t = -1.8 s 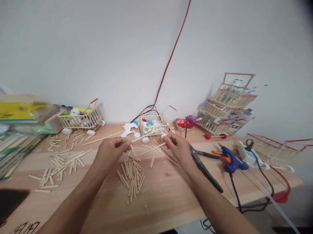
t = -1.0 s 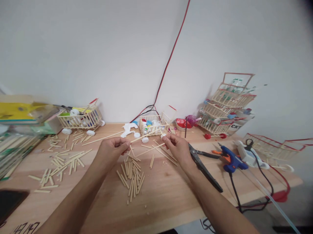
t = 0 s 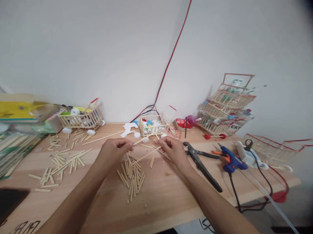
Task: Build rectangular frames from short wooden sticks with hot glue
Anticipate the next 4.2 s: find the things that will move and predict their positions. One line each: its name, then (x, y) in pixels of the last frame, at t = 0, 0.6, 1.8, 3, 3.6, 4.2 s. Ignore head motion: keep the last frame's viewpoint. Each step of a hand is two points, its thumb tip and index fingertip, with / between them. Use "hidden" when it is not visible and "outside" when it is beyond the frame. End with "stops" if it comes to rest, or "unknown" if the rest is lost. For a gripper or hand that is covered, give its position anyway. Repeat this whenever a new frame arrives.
rectangular wooden stick frame: (145, 148) (134, 161) (128, 171) (128, 170) stops
left hand: (134, 143)/(133, 149) (136, 146)/(138, 146) (137, 143)/(139, 152) (134, 142)/(135, 151) (134, 142)/(137, 150) (133, 144)/(140, 141)
right hand: (159, 141)/(159, 147) (150, 148)/(150, 154) (147, 153)/(147, 157) stops

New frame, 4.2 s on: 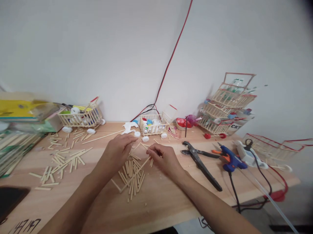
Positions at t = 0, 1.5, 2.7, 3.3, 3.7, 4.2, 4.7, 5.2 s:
left hand: (134, 143)/(140, 141) (129, 145)/(140, 140) (133, 146)/(140, 143) (135, 146)/(140, 141) (137, 146)/(146, 144) (134, 148)/(139, 144) (134, 149)/(141, 142) (131, 146)/(146, 141)

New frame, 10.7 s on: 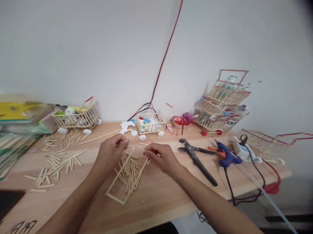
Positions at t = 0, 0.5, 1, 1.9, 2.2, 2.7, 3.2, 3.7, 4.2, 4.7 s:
rectangular wooden stick frame: (127, 174) (129, 169) (129, 167) (129, 162) (128, 164) (129, 164) (130, 162) (128, 165) stops
left hand: (129, 140)/(126, 148) (126, 138)/(123, 143) (126, 139)/(124, 141) (128, 137)/(127, 140) (134, 144)/(133, 147) (129, 139)/(125, 143) (135, 141)/(136, 147) (138, 147)/(134, 152) stops
right hand: (144, 153)/(144, 156) (146, 150)/(146, 153) (147, 148)/(147, 152) (147, 147)/(147, 151) (146, 148)/(146, 152) (147, 148)/(146, 152) (145, 147)/(145, 150) (144, 148)/(144, 152) stops

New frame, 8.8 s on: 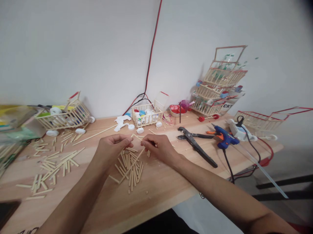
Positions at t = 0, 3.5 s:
rectangular wooden stick frame: (127, 159) (131, 154)
black smartphone: (6, 211) outside
left hand: (136, 138)/(133, 141) (4, 220)/outside

